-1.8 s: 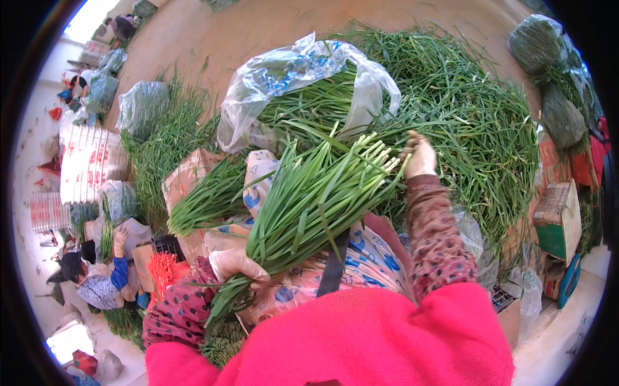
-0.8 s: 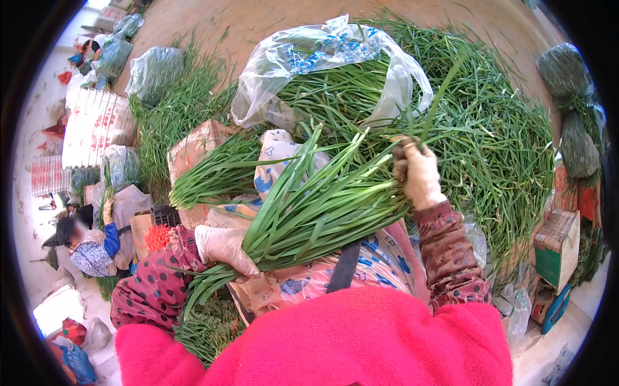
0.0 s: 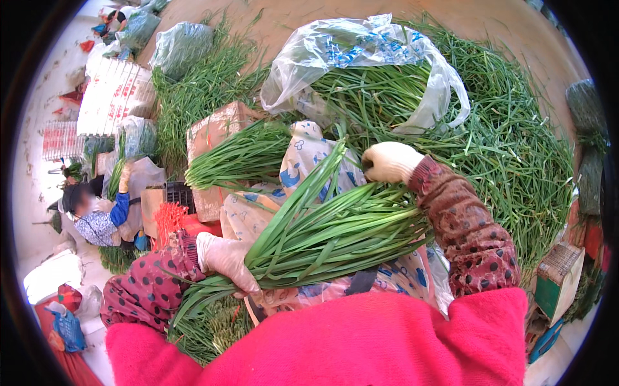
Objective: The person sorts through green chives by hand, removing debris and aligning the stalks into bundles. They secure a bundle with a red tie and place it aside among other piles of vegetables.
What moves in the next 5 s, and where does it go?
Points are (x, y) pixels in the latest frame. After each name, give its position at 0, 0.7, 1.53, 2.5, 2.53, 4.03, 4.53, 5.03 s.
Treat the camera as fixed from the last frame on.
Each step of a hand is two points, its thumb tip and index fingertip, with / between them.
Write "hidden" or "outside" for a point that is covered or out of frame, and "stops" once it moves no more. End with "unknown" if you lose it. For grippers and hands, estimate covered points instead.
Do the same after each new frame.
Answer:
bunch of green chives: (324, 230) (316, 230) (310, 233) (325, 182) (324, 183) (308, 173) (317, 172) (317, 173)
left hand: (259, 296)/(287, 281) (252, 297)/(283, 283) (247, 294)/(274, 282) (259, 220)/(269, 197) (258, 216)/(269, 197) (264, 245)/(274, 222) stops
right hand: (370, 177)/(371, 167) (344, 158)/(325, 143) (302, 158)/(292, 146) (393, 154)/(383, 140) (395, 154)/(384, 141) (372, 155)/(374, 146) (446, 128)/(451, 117) (401, 119)/(391, 118)

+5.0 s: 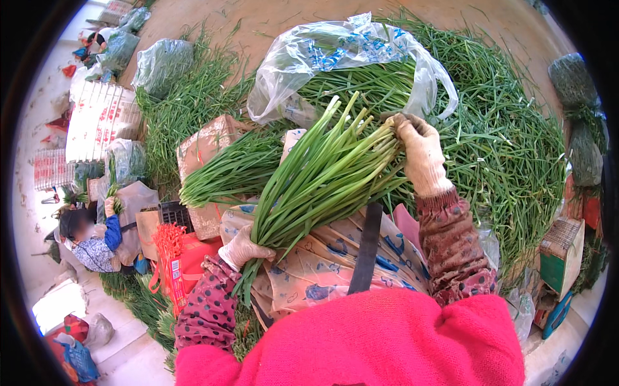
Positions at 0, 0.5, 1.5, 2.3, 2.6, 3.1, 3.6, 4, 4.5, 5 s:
bunch of green chives: (317, 179) (324, 185) (327, 222) (330, 215) (332, 216) (322, 218) (334, 212) (326, 210) (303, 186) (311, 193)
left hand: (273, 255)/(281, 230) (276, 246)/(279, 219) (264, 256)/(294, 236) (262, 254)/(288, 235) (263, 258)/(288, 238) (263, 261)/(290, 237) (270, 250)/(281, 225) (273, 248)/(271, 216) (260, 264)/(271, 224) (264, 275)/(285, 253)
right hand: (396, 117)/(386, 117) (362, 166)/(362, 148) (373, 190)/(378, 178) (379, 175)/(380, 168) (445, 143)/(450, 142) (393, 192)/(398, 186) (465, 149)/(461, 156) (372, 146)/(369, 151) (476, 158)/(481, 147) (376, 152)/(361, 136)

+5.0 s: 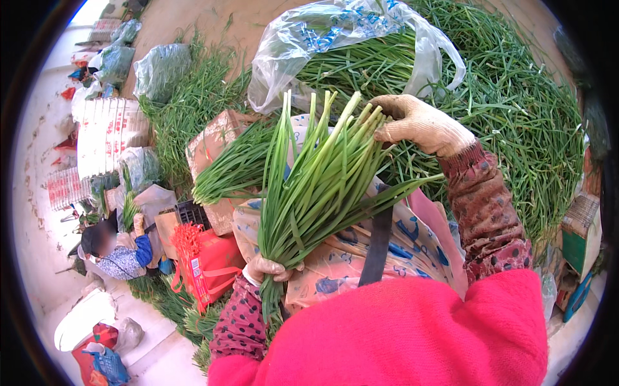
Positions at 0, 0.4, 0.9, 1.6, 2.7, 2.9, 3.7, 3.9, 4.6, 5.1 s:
bunch of green chives: (314, 183) (319, 185) (323, 191) (327, 195) (325, 187) (327, 184) (322, 176) (322, 176) (320, 176) (314, 181)
left hand: (276, 270)/(297, 245) (282, 267)/(302, 239) (293, 269)/(304, 239) (293, 268)/(306, 242) (302, 264)/(308, 241) (297, 264)/(307, 242) (282, 257)/(307, 242) (283, 256)/(309, 243) (285, 258)/(310, 245) (283, 261)/(296, 242)
right hand: (376, 133)/(360, 117) (391, 145)/(378, 136) (404, 169)/(397, 159) (409, 164)/(405, 155) (378, 149)/(382, 132) (407, 115)/(407, 105) (391, 102)/(384, 88) (420, 85)/(415, 70) (383, 74)/(379, 70) (427, 168)/(423, 178)

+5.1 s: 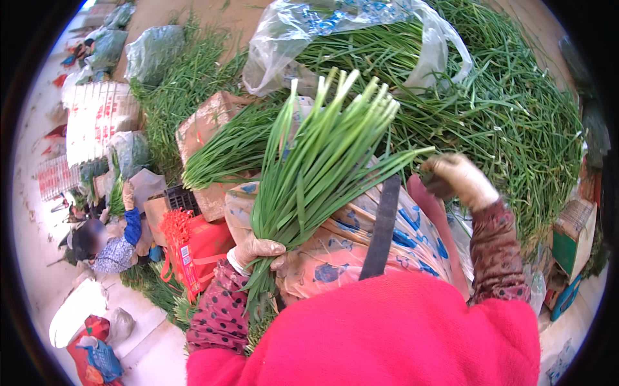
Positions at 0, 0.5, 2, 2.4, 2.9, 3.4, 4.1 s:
bunch of green chives: (314, 164) (280, 145) (318, 157) (336, 139) (316, 188) (314, 203) (324, 192)
left hand: (280, 248)/(293, 227) (253, 228)/(253, 186) (303, 225)/(321, 156) (285, 231)/(274, 156) (280, 266)/(292, 244) (276, 259)/(271, 166) (321, 226)/(323, 188)
right hand: (431, 158)/(425, 168) (379, 89)/(354, 92) (413, 200)/(392, 210) (363, 142)/(338, 138) (321, 101)/(288, 118) (297, 114)/(266, 142) (357, 147)/(360, 121)

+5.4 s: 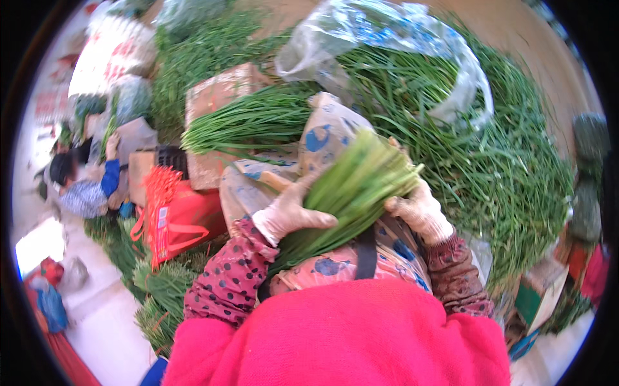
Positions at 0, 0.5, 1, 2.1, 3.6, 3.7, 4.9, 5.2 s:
bunch of green chives: (353, 193) (354, 187) hidden (247, 139) (233, 122) (231, 123) (234, 127) (236, 122)
red tie: hidden hidden (207, 104) (207, 104) (207, 104) (207, 104) (220, 101) (217, 96)
left hand: (337, 224)/(335, 167) (356, 228)/(348, 169) (307, 174)/(275, 112) (237, 125)/(245, 114) (229, 126)/(224, 105) (229, 126)/(225, 105) (231, 132)/(227, 112) (231, 130)/(227, 110)
right hand: (389, 204)/(395, 151) (362, 148)/(360, 111) unknown

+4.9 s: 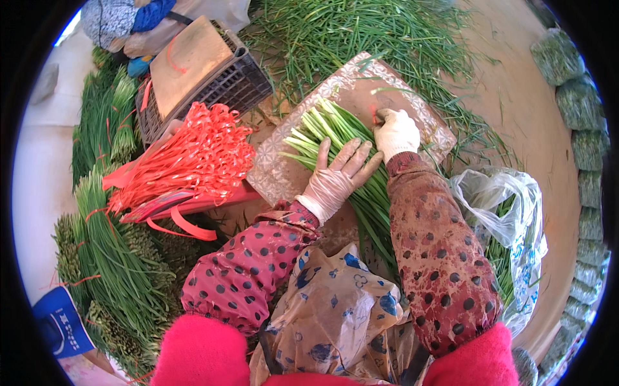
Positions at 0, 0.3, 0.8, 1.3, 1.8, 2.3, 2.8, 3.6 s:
red tie: (377, 118) (388, 117) (377, 132) (309, 203) (297, 213) (367, 137) (365, 139) (364, 146)
left hand: (352, 173)/(379, 153) (355, 171)/(380, 151) (349, 205)/(366, 156) (288, 231)/(280, 222) (298, 204)/(304, 185) (360, 152)/(360, 158) (363, 144)/(360, 154) (369, 141)/(373, 121)
right hand: (379, 124)/(382, 115) (384, 123)/(385, 122) (372, 135)/(374, 132) (371, 133)/(373, 131) (370, 135)/(372, 133) (367, 134)/(367, 130) (365, 143)/(363, 132) (374, 139)/(367, 136)

